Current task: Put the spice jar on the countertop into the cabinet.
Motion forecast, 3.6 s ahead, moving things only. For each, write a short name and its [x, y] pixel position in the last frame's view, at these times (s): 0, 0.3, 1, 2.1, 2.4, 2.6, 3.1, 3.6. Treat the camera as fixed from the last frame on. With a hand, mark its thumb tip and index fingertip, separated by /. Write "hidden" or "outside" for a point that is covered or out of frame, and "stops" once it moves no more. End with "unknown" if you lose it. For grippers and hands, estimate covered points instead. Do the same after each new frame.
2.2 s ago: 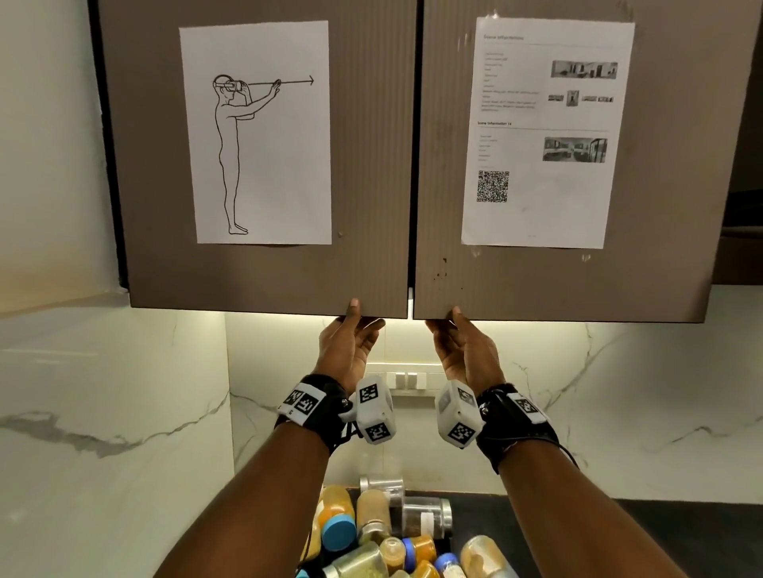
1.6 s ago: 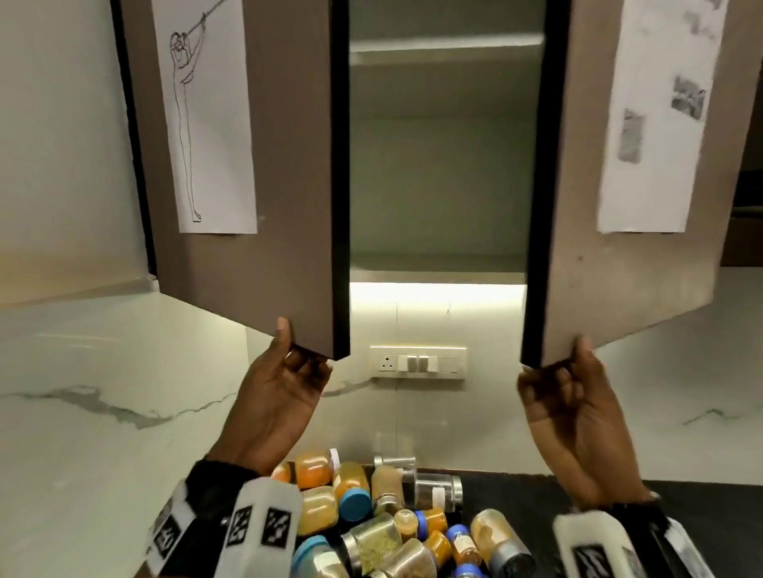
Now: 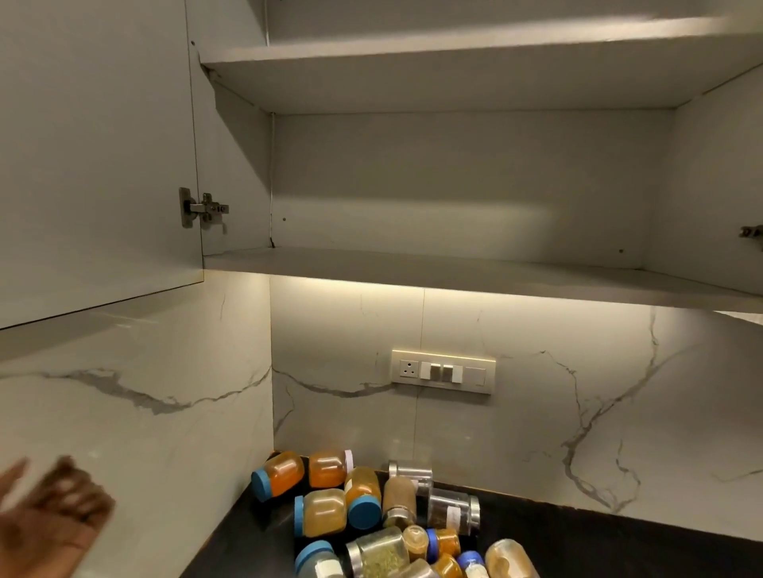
blue-lidded labelled jar of brown spice: [320, 563] [320, 563] hidden [393, 537] [398, 536] [394, 532] [380, 432] [418, 244]
blue-lidded jar of tan spice: [322, 514] [322, 514] [322, 514] [317, 501] [320, 505] [308, 508] [294, 425] [225, 250]

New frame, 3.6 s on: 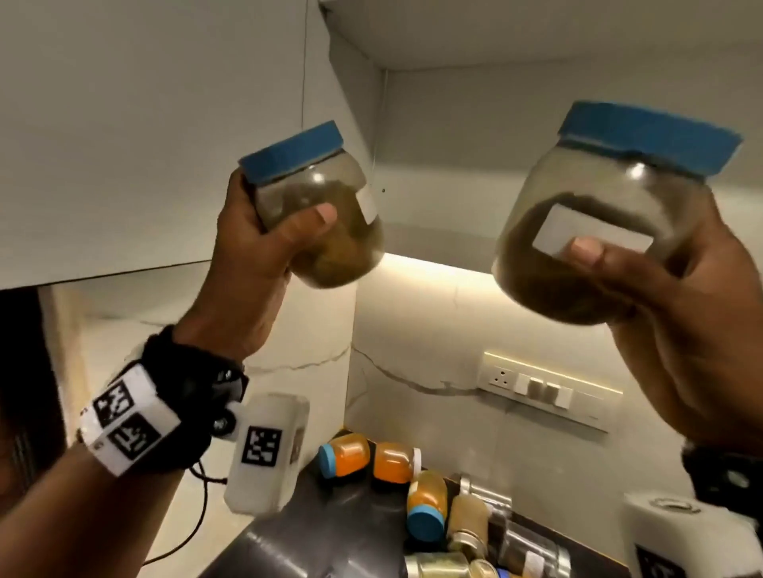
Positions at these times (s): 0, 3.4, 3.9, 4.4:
blue-lidded labelled jar of brown spice: [608, 214] [426, 211] stops
blue-lidded jar of tan spice: [316, 206] [388, 194] [387, 213] [387, 213]
left hand: [325, 219]/[293, 162] [395, 172]/[383, 171] [393, 179]/[393, 183] [355, 372]/[360, 366]
right hand: [599, 245]/[615, 156] [430, 188]/[448, 202] [450, 167]/[448, 162] [444, 439]/[437, 426]

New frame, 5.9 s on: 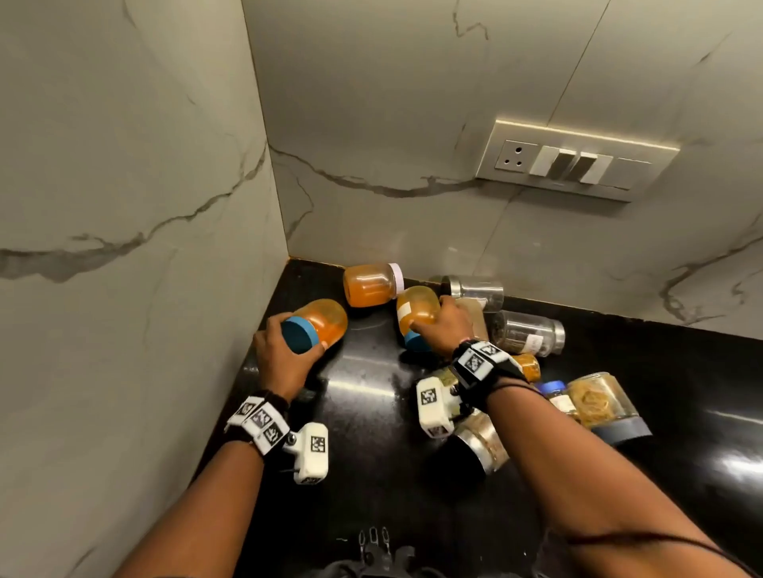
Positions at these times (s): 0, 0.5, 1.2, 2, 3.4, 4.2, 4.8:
blue-lidded jar of orange spice: [315, 325] [309, 380] [346, 455] [340, 453] hidden hidden outside
blue-lidded labelled jar of yellow spice: [417, 316] [404, 308] [414, 464] [411, 460] hidden hidden outside
left hand: [325, 349]/[293, 318] [318, 398]/[283, 361] [361, 469]/[316, 408] [376, 481]/[318, 421] unknown
right hand: [411, 323]/[439, 302] [392, 324]/[430, 297] [417, 484]/[411, 418] [389, 493]/[415, 410] unknown

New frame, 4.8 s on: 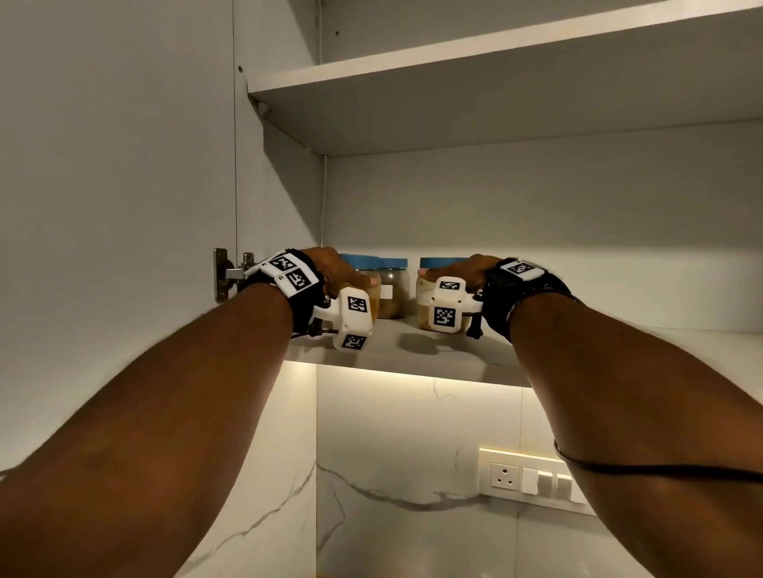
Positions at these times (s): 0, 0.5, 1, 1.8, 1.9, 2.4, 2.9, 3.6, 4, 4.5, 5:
blue-lidded jar of orange spice: [359, 287] [353, 288] [355, 289] [350, 305] stops
left hand: [389, 284]/[360, 289] [365, 280]/[344, 287] [366, 270]/[346, 278] [418, 378]/[418, 377] [427, 450]/[430, 446] outside outside outside outside outside outside
right hand: [412, 270]/[431, 293] [415, 266]/[441, 286] [419, 250]/[439, 275] [513, 402]/[499, 391] [518, 489]/[503, 477] outside outside outside outside outside outside

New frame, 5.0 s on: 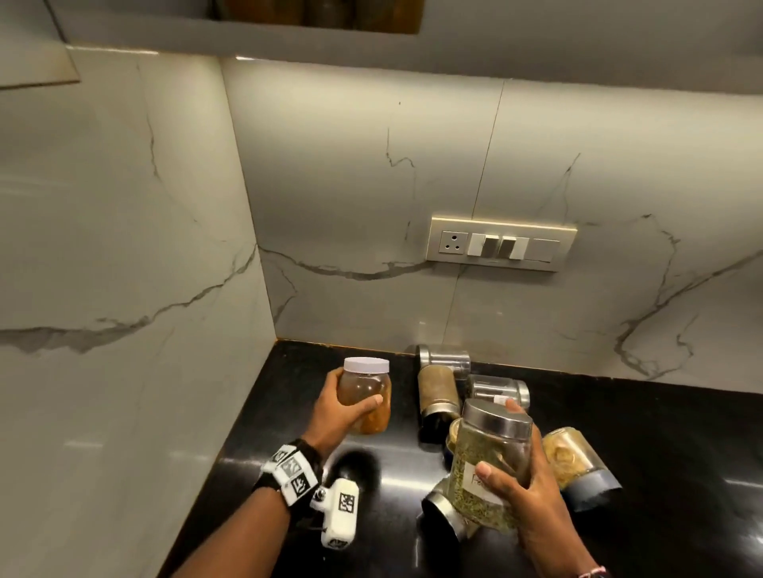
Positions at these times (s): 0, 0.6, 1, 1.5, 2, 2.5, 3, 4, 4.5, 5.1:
white-lidded jar of orange spice: [365, 394] [453, 367] hidden outside outside outside outside outside outside outside
steel-lidded glass jar of green spice: [490, 462] outside hidden hidden outside outside outside outside outside outside
left hand: [380, 403]/[354, 369] [510, 452]/[401, 282] unknown
right hand: [477, 485]/[502, 400] outside unknown

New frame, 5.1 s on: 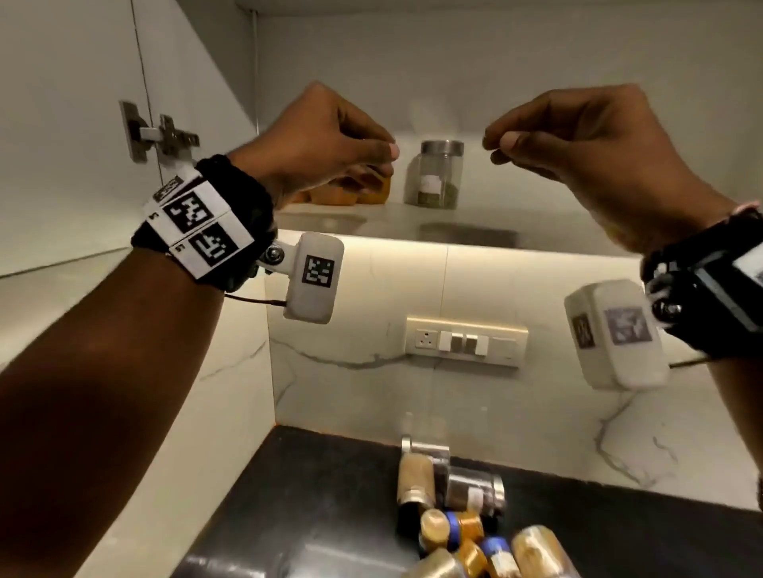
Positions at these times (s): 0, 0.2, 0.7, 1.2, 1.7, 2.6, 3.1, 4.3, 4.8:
steel-lidded glass jar of brown spice: [434, 567] [434, 567] [434, 567] outside [415, 542] outside outside [750, 391] outside
steel-lidded glass jar of beige spice: [416, 480] [416, 480] [416, 480] [416, 480] [416, 480] [424, 490] [399, 501] [501, 334] [525, 142]
left hand: [394, 146]/[396, 142] [412, 228]/[413, 229] [418, 516]/[419, 508] outside [432, 560]/[419, 529] [402, 495]/[430, 482] [384, 517]/[398, 488] [531, 330]/[505, 296] [572, 106]/[515, 104]
right hand: [509, 140]/[492, 131] [524, 268]/[509, 261] [491, 553]/[483, 545] outside outside/[418, 511] outside/[514, 538] outside/[532, 546] [734, 365]/[692, 302] [754, 77]/[731, 58]

